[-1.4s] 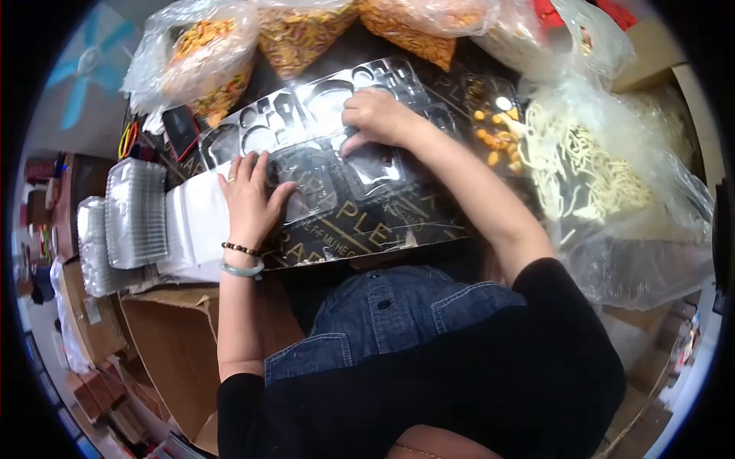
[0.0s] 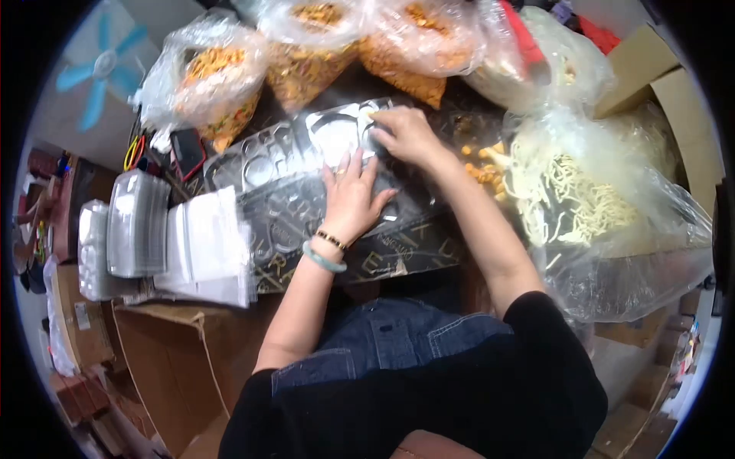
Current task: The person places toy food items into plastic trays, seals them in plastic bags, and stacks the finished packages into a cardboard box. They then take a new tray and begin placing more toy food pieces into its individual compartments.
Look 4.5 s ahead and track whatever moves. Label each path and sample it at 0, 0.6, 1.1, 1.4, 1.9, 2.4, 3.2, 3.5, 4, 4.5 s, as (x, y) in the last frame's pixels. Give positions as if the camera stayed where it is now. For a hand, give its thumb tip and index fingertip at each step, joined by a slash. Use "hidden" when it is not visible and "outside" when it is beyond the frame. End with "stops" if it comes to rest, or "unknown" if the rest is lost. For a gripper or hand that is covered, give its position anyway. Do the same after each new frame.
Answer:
toy egg half: hidden hidden hidden hidden hidden (306, 155) (242, 138) (244, 142) (247, 149) (247, 149)
toy egg half: hidden hidden hidden hidden hidden (324, 142) (348, 147) (326, 158) (273, 209) (276, 202)
toy egg half: hidden hidden hidden hidden hidden (342, 138) (369, 143) (350, 155) (292, 191) (415, 161)
left hand: (389, 193)/(372, 158) (128, 332)/(325, 317) (128, 413)/(147, 419) (118, 421)/(117, 407) (248, 197)/(303, 136) (296, 160)/(301, 157) (237, 144)/(238, 143) (245, 161)/(247, 160) (268, 209)/(272, 201) (269, 202)/(268, 197)
right hand: (376, 133)/(373, 119) (526, 37)/(532, 26) (479, 35)/(480, 37) (484, 36)/(482, 37) (470, 45)/(473, 39) (314, 152)/(312, 147) (339, 157)/(335, 149) (318, 171)/(316, 163) (272, 222)/(278, 210) (410, 164)/(406, 155)

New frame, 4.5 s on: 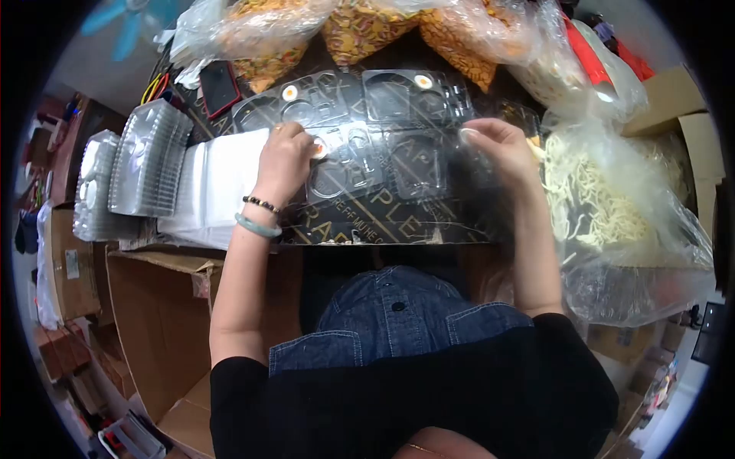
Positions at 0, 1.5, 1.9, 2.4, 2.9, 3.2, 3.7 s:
toy egg half: (466, 134) hidden hidden hidden (452, 147) (461, 142) (453, 139)
small yellow toy food piece: hidden (522, 149) (479, 153) (490, 154) (479, 152) (468, 126) (448, 87)
left hand: (310, 148)/(310, 142) (460, 166)/(464, 153) (466, 169)/(471, 153) (480, 147)/(475, 144) (459, 139)/(458, 137) (464, 134)/(463, 136) (430, 123)/(419, 105)
right hand: (468, 135)/(463, 126) (525, 149)/(522, 145) (483, 153)/(479, 150) (495, 156)/(493, 154) (481, 156)/(482, 155) (481, 147)/(479, 143) (452, 84)/(452, 86)

